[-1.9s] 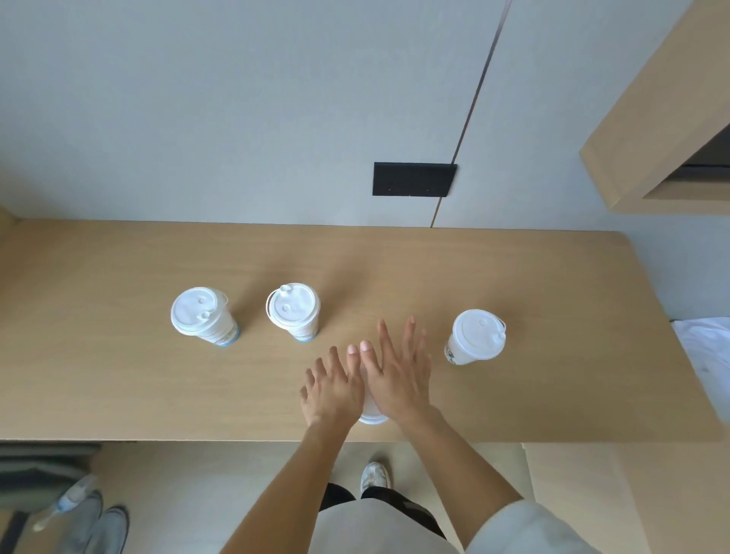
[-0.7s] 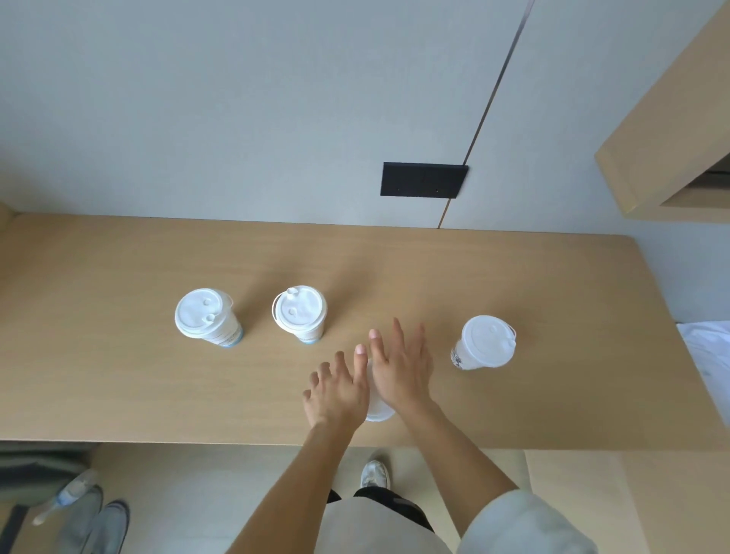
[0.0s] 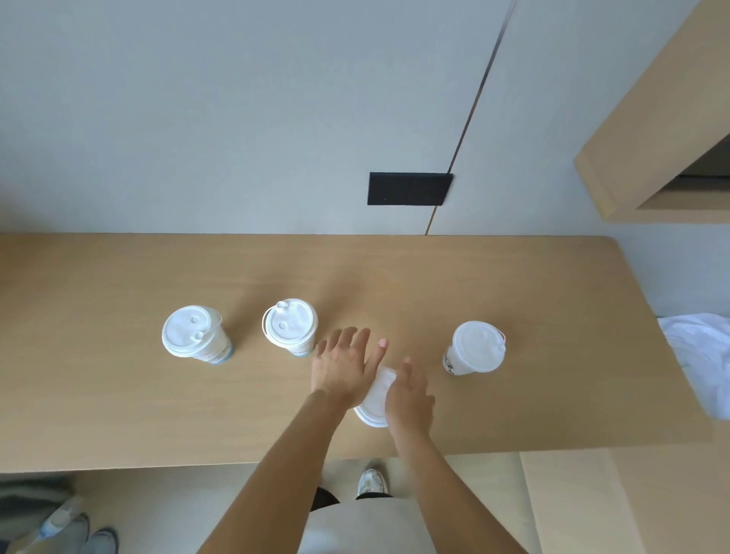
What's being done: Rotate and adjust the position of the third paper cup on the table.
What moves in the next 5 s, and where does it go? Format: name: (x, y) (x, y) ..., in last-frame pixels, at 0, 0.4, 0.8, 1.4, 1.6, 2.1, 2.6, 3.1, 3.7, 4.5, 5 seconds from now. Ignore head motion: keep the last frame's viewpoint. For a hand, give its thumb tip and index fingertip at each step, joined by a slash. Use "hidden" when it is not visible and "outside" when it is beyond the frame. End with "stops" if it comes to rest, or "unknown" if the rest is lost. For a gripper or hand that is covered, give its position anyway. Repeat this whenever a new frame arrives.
white lidded paper cup: (378, 397) (374, 395) (367, 386) (373, 381) (368, 384) (334, 375) (321, 371) (328, 366) stops
left hand: (381, 343)/(367, 333) (341, 389)/(340, 353) (364, 440)/(349, 372) (352, 387)/(354, 360) (321, 361)/(337, 356) (287, 352)/(293, 341) (276, 359)/(279, 334) (270, 360)/(282, 332) (268, 366)/(276, 332) (264, 361)/(274, 334) (270, 364)/(278, 335)
right hand: (409, 361)/(413, 360) (375, 361)/(402, 334) (345, 393)/(366, 353) (367, 353)/(379, 336) (388, 348)/(383, 336) (367, 349)/(363, 322) (353, 343)/(355, 315) (361, 339)/(366, 306) stops

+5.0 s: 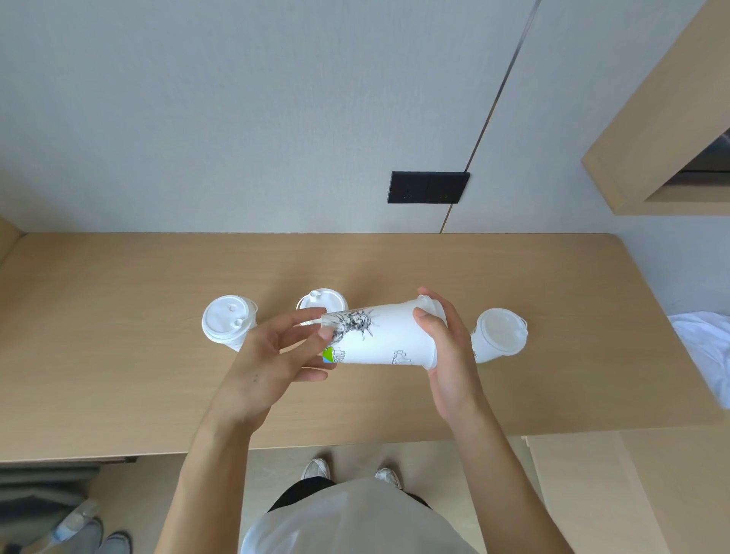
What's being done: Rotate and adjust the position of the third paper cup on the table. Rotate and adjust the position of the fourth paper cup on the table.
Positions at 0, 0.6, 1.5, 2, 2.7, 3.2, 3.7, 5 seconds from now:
white lidded paper cup: (380, 335) (393, 348) (348, 373) (219, 391) (213, 388) stops
white lidded paper cup: (498, 335) (498, 335) (498, 335) (498, 335) (498, 335) (498, 335) (487, 329) (429, 380)
left hand: (329, 333)/(329, 312) (396, 372)/(365, 291) (363, 413)/(326, 358) (230, 414)/(207, 377) (217, 429)/(150, 373) (403, 406)/(350, 318) (505, 379)/(464, 316) (409, 338)/(376, 338)
right hand: (413, 313)/(411, 288) (415, 324)/(409, 308) (330, 391)/(339, 340) (189, 415)/(204, 360) (158, 406)/(207, 345) (400, 342)/(432, 304) (478, 328)/(499, 296) (437, 324)/(460, 316)

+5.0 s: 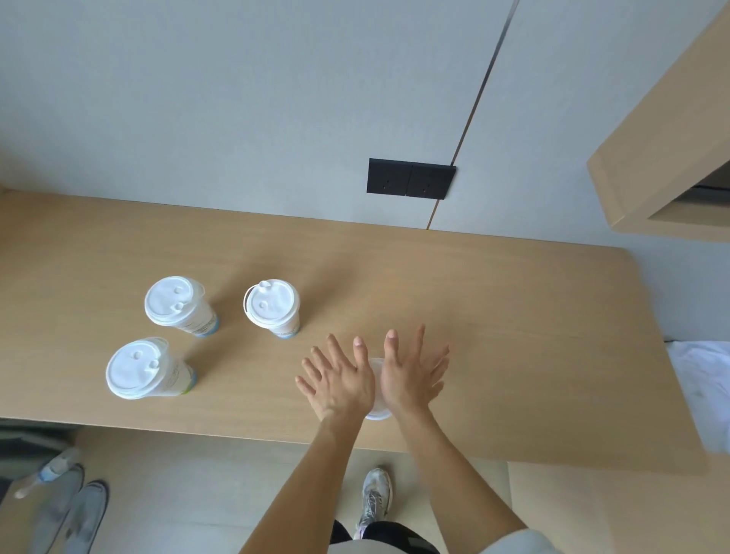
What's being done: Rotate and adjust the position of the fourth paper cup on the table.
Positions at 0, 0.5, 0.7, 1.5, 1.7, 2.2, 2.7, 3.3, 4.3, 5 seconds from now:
white lidded paper cup: (378, 388) (376, 391) (365, 395) (366, 391) (362, 393) (368, 388) (368, 390) (359, 379) (369, 379) (368, 376)
left hand: (356, 343)/(328, 337) (363, 341)/(349, 323) (384, 332)/(375, 310) (350, 345)/(331, 327) (375, 340)/(354, 307) (344, 341)/(331, 335) (348, 339)/(338, 329) (339, 413)/(319, 357) (353, 399)/(351, 357) (314, 352)/(319, 340)
right hand: (389, 332)/(422, 324) (396, 339)/(421, 338) (401, 369)/(421, 379) (378, 333)/(405, 325) (399, 351)/(423, 356) (383, 325)/(411, 319) (381, 330)/(405, 329) (343, 354)/(384, 320) (375, 350)/(384, 342) (406, 344)/(394, 337)

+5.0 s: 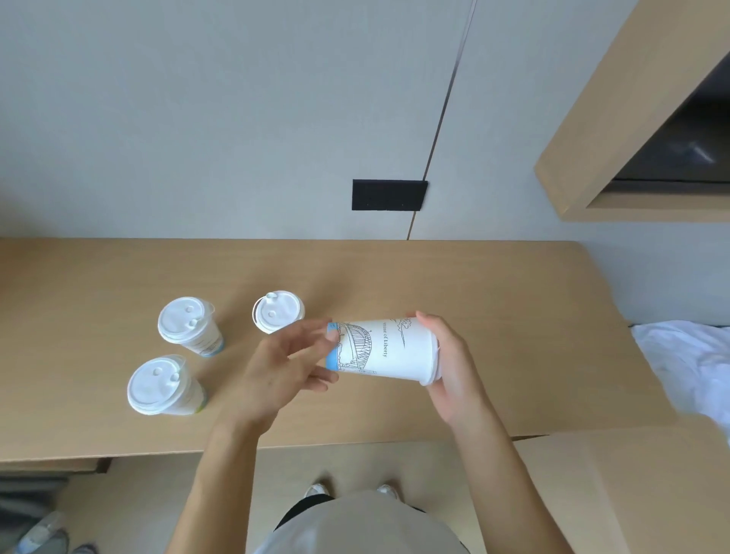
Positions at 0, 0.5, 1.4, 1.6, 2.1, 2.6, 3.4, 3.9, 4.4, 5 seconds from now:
white lidded paper cup: (383, 348) (379, 346) (380, 350) (383, 350) (385, 350) (385, 349) (386, 347) (381, 346) (377, 345) (266, 371)
left hand: (336, 332)/(337, 325) (325, 343)/(327, 324) (327, 341)/(329, 337) (324, 350)/(322, 328) (334, 349)/(332, 324) (345, 352)/(337, 327) (339, 351)/(335, 321) (472, 367)/(445, 281) (378, 395)/(344, 322) (303, 430)/(248, 375)
right hand: (412, 317)/(399, 318) (412, 318)/(405, 311) (418, 326)/(408, 307) (420, 325)/(412, 306) (419, 324)/(412, 302) (420, 323)/(415, 301) (427, 321)/(416, 302) unknown

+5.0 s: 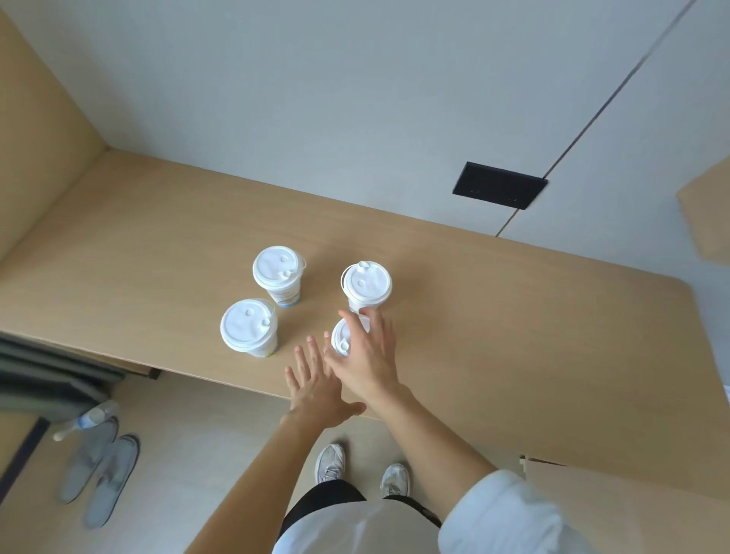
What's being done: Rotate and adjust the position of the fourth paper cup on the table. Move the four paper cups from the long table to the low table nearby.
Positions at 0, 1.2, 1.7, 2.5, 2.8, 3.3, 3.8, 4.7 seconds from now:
white lidded paper cup: (251, 329) (268, 321) (400, 367) outside outside stops
white lidded paper cup: (349, 338) (348, 345) (487, 408) outside outside outside stops
white lidded paper cup: (279, 274) (279, 274) (279, 274) (279, 274) (279, 274) (279, 274) (279, 274) (300, 268)
white lidded paper cup: (366, 287) (366, 287) (366, 287) (366, 287) (366, 287) (366, 287) (366, 287) (386, 287)
left hand: (369, 403)/(325, 336) (290, 347)/(255, 318) (415, 396)/(394, 360) outside outside outside (534, 477)/(507, 401) (322, 292)/(295, 259)
right hand: (329, 345)/(340, 316) (317, 354)/(359, 337) (451, 404)/(498, 398) outside outside outside (578, 472)/(630, 455) (358, 295)/(388, 287)

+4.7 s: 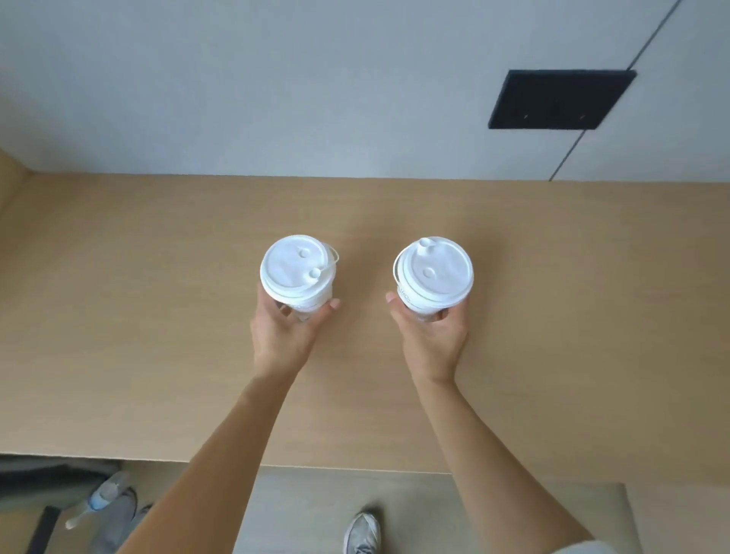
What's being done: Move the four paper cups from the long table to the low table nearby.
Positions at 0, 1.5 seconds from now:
white lidded paper cup: (299, 275) outside
white lidded paper cup: (432, 278) outside
left hand: (338, 302)/(290, 264) outside
right hand: (391, 297)/(431, 276) outside

